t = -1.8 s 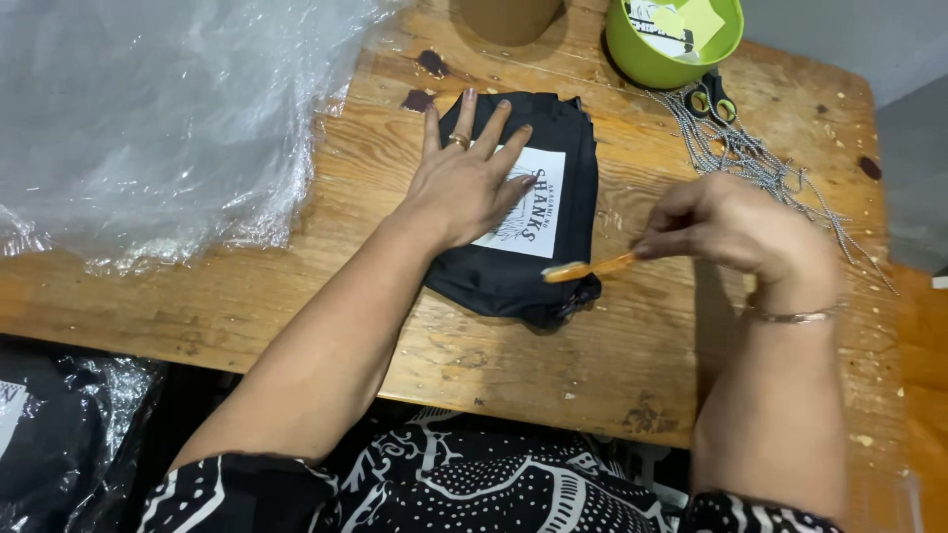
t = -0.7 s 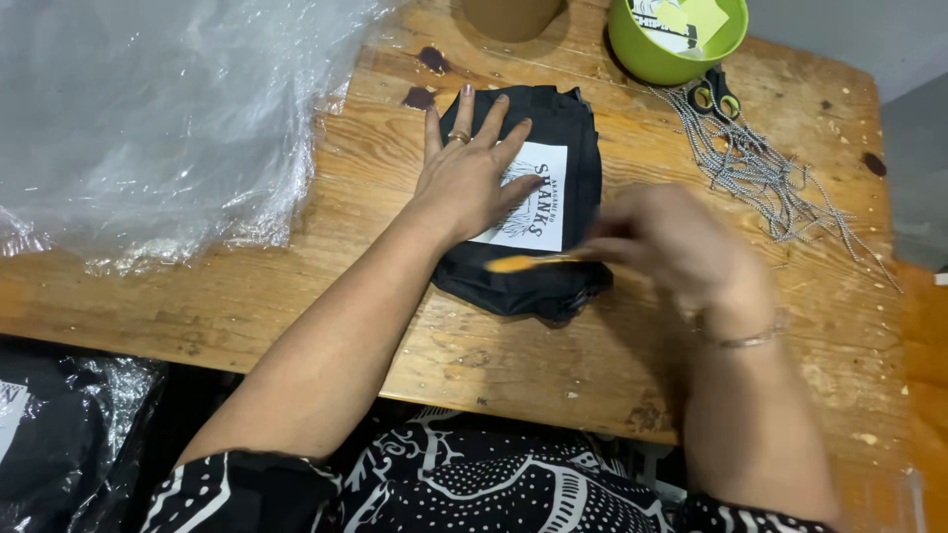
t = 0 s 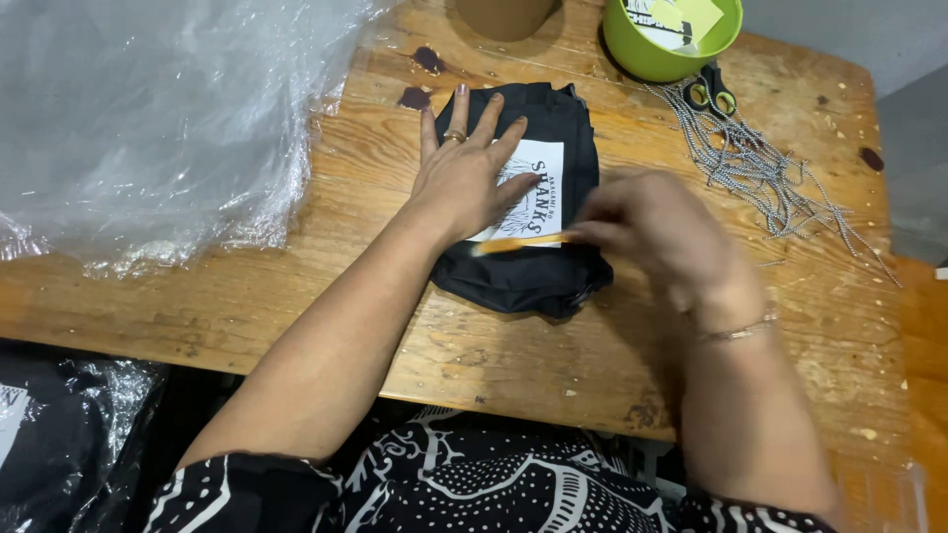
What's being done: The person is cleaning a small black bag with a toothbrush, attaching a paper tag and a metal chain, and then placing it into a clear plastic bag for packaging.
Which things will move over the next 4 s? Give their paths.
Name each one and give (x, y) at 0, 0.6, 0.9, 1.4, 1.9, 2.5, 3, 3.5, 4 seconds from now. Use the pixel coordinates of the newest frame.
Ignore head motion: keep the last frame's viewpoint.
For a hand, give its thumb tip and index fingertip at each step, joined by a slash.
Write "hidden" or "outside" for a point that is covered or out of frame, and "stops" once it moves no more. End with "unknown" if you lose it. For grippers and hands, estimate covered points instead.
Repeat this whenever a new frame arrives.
small black pouch with white print: (517, 198) (516, 199) (517, 199) (516, 203) (512, 210) (519, 205) (553, 214) stops
orange toothbrush: (542, 240) (608, 250) (568, 267) (601, 243) (643, 130) (663, 124) (601, 153) (546, 212) (568, 139)
left hand: (540, 177)/(523, 120) (539, 177)/(525, 121) (540, 178)/(525, 121) (544, 186)/(532, 128) (543, 195)/(536, 134) (575, 254)/(491, 126) (594, 198)/(479, 76) (488, 119)/(453, 65) (465, 109)/(443, 77)
right hand: (564, 239)/(580, 234) (640, 245)/(651, 247) (595, 263)/(612, 259) (635, 231)/(625, 231) (666, 141)/(670, 148) (679, 128)/(677, 135) (627, 161)/(639, 158) (557, 211)/(571, 211) (589, 148)/(613, 162)

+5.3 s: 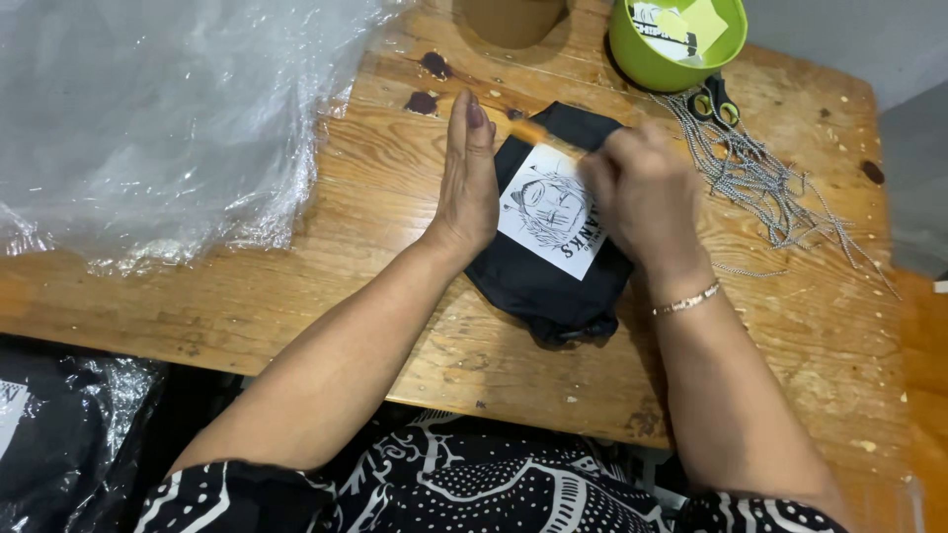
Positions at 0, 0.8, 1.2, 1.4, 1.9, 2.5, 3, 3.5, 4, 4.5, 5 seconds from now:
small black pouch with white print: (557, 219) (563, 223) (566, 221) (564, 222) (562, 222) (535, 209) (525, 204) (503, 189) (496, 180) stops
orange toothbrush: (567, 150) (553, 221) (553, 215) (625, 142) (576, 165) (643, 148) (618, 197) (592, 262) (595, 240) (618, 156) (593, 149)
left hand: (472, 111)/(461, 92) (464, 109)/(461, 91) (468, 111)/(464, 92) (474, 112)/(468, 92) (511, 134)/(489, 87) (581, 222)/(528, 143) (574, 222)/(518, 138) (517, 184)/(489, 132) (508, 176)/(477, 126) stops
right hand: (594, 158)/(610, 170) (566, 222)/(599, 231) (575, 206)/(595, 210) (641, 155)/(662, 160) (590, 172)/(611, 177) (661, 153)/(669, 170) (638, 207)/(643, 223) (617, 255)/(624, 257) (619, 238)/(624, 239) (636, 172)/(642, 170) (612, 161)/(623, 156)

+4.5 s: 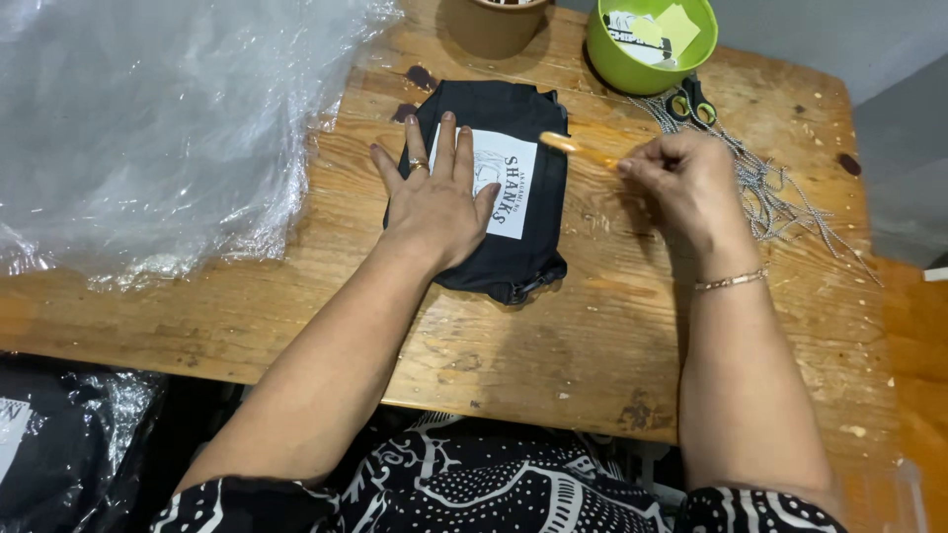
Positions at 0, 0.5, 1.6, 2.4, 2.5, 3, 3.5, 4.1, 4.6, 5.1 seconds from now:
small black pouch with white print: (481, 190) (483, 189) (540, 214) (528, 215) (527, 217) (547, 193) (522, 156) (520, 155) (512, 154) (512, 162)
orange toothbrush: (598, 158) (574, 153) (575, 165) (668, 153) (662, 150) (683, 107) (732, 82) (610, 167) (592, 172) (576, 168)
left hand: (494, 186)/(463, 136) (495, 187)/(462, 137) (553, 218)/(503, 142) (483, 172)/(428, 141) (482, 172)/(425, 141) (493, 168)/(461, 165) (487, 230)/(498, 204) (537, 230)/(523, 203) (532, 236)/(531, 215) (481, 141)/(471, 98)
right hand: (616, 174)/(622, 171) (593, 164)/(604, 159) (605, 176)/(610, 169) (695, 159)/(700, 175) (676, 159)/(692, 176) (708, 127)/(719, 142) (756, 109)/(761, 129) (620, 223)/(629, 195) (595, 202)/(623, 198) (606, 187)/(610, 192)

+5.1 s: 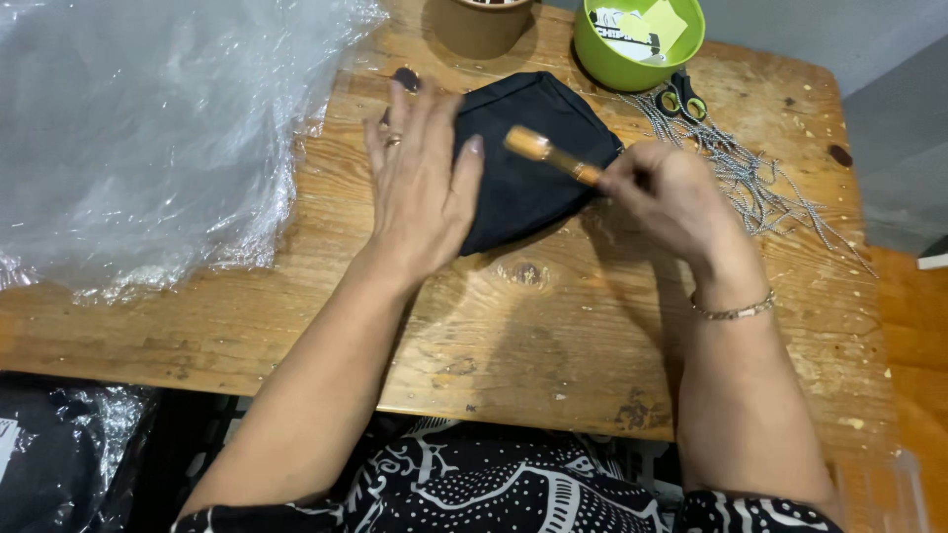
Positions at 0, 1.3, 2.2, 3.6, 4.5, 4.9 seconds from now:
small black pouch with white print: (507, 161) (520, 167) (539, 184) (551, 187) stops
orange toothbrush: (572, 166) (670, 173) (638, 140) (576, 142) (528, 171) (588, 142)
left hand: (474, 141)/(463, 97) (540, 251)/(473, 127) (545, 275)/(478, 115) (552, 271)/(492, 124) (544, 265)/(491, 123) (555, 267)/(497, 124)
right hand: (602, 185)/(606, 190) (713, 181)/(706, 186) (659, 150)/(669, 155) (594, 154)/(604, 155) (541, 186)/(555, 190) (606, 160)/(620, 161)

